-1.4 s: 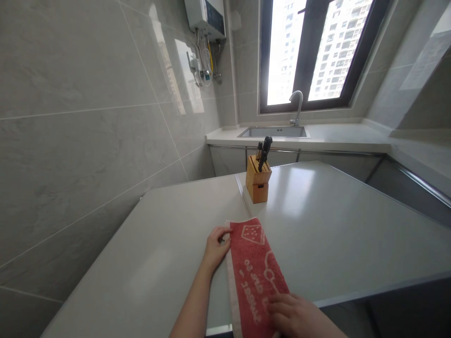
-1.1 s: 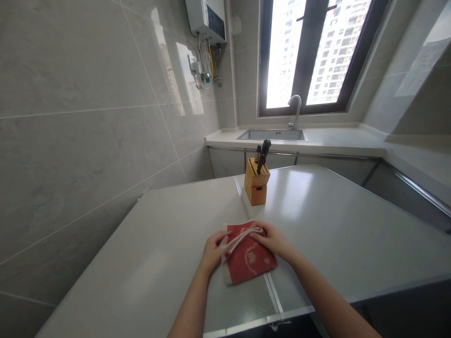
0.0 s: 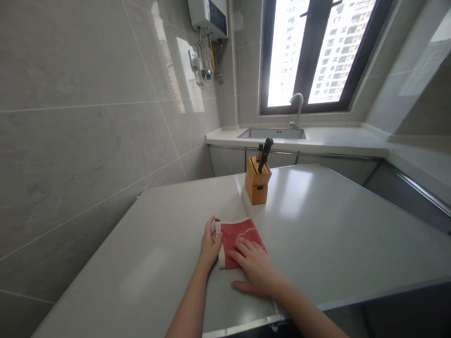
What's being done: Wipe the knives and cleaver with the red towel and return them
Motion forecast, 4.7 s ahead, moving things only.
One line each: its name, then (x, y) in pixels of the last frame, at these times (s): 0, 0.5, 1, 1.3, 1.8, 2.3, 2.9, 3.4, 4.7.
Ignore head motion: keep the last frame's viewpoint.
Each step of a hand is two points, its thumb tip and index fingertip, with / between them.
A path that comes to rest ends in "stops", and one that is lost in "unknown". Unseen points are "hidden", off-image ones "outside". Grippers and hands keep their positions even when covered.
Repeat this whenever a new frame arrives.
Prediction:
red towel: (239, 240) (239, 236) (236, 251) (246, 245) (254, 246) (253, 245) (251, 244) (253, 241) (262, 268)
small black-handled knife: (261, 165) (261, 165) (261, 165) (261, 165) (261, 165) (265, 161) (263, 136) (234, 205) (258, 255)
left hand: (222, 231)/(214, 217) (217, 228)/(220, 219) (224, 232)/(223, 225) (225, 216)/(223, 212) (270, 165)/(263, 156) (269, 157)/(269, 155) (265, 129)/(265, 127) (219, 221)/(218, 221) (254, 283)/(253, 291)
right hand: (233, 281)/(230, 255) (247, 226)/(243, 220) (242, 243)/(237, 233) (253, 233)/(252, 230) (258, 232)/(254, 229) unknown

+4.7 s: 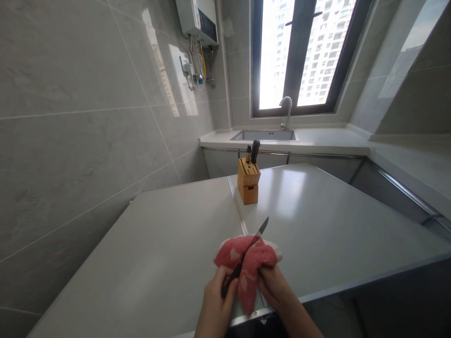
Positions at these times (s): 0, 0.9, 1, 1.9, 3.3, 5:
red towel: (249, 263) (254, 263) (258, 259) (280, 240) (254, 271) hidden
small black-handled knife: (246, 252) (250, 260) (248, 262) (243, 264) (247, 264) (262, 280)
left hand: (240, 277)/(240, 285) (236, 281)/(240, 280) (235, 283)/(238, 287) (227, 285)/(227, 297) (230, 278)/(235, 272) (227, 289)/(236, 276)
right hand: (251, 258)/(249, 248) (252, 261)/(254, 254) (256, 255)/(256, 251) (281, 234)/(282, 243) (259, 257)/(249, 245) unknown

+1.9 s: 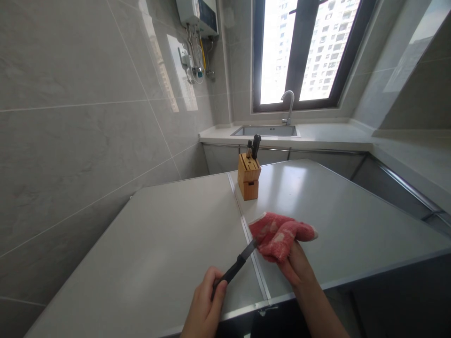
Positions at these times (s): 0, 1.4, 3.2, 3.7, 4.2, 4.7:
red towel: (280, 236) (253, 266) hidden hidden (267, 273) (259, 268)
small black-handled knife: (242, 258) (246, 259) (261, 275) (255, 269) (251, 261) (254, 255)
left hand: (226, 279)/(226, 291) (229, 273)/(234, 267) (226, 283)/(235, 271) (231, 288)/(236, 282) (239, 284)/(241, 291) (238, 278)/(236, 270)
right hand: (281, 229)/(281, 238) (258, 252)/(249, 240) unknown

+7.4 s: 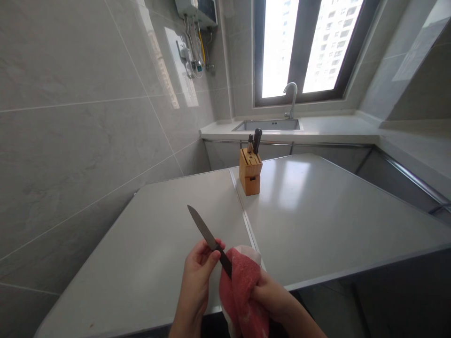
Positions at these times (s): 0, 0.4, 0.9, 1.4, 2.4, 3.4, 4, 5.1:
red towel: (242, 286) (237, 284) (234, 283) (241, 285) (239, 286) (236, 279) (242, 277) (239, 282)
small black-handled knife: (215, 246) (216, 247) (213, 245) (211, 243) (217, 244) (220, 241) (231, 245) (211, 238)
left hand: (220, 250)/(218, 242) (228, 255)/(222, 251) (222, 251)/(215, 251) (217, 245)/(211, 239) (222, 248)/(220, 241) (225, 246)/(227, 241) (235, 250)/(241, 244) (215, 241)/(217, 235)
right hand: (236, 290)/(228, 266) (231, 288)/(225, 256) (230, 284)/(225, 256) (234, 280)/(228, 266) (233, 278)/(227, 253) (234, 270)/(229, 251) (237, 266)/(233, 247) (237, 273)/(231, 260)

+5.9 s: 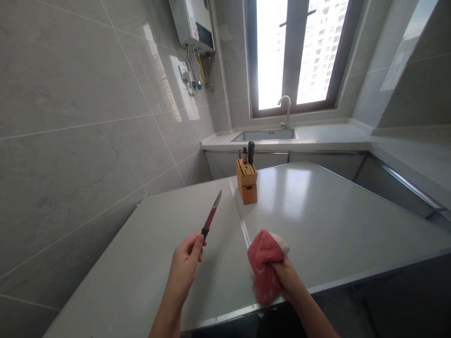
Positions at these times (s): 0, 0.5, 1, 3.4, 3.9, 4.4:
red towel: (255, 275) (273, 259) stops
small black-handled knife: (206, 228) (223, 171) (240, 160) (246, 161) (247, 165) (247, 165)
left hand: (204, 237)/(208, 229) (218, 173)/(220, 171) (234, 159)/(235, 164) (249, 162)/(251, 152) (246, 144)/(243, 135) (248, 158)/(247, 150)

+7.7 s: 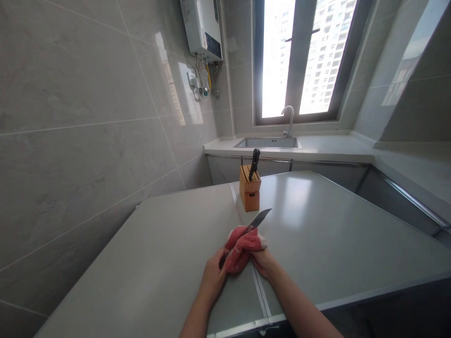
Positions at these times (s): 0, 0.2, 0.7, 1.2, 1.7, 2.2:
red towel: (244, 248) (245, 247) (246, 248) (250, 243) (257, 236) (260, 237)
large knife with steel and black handle: (246, 230) (248, 231) (249, 233) (248, 237) (243, 242) (242, 243)
left hand: (232, 257)/(233, 257) (233, 258)/(233, 259) (235, 261)/(233, 262) (233, 256)/(235, 258) (223, 251)/(226, 257) (223, 252)/(223, 261)
right hand: (243, 244)/(242, 234) (245, 242)/(244, 235) (244, 244)/(243, 235) (250, 240)/(252, 234) (257, 232)/(257, 228) (260, 229)/(256, 225)

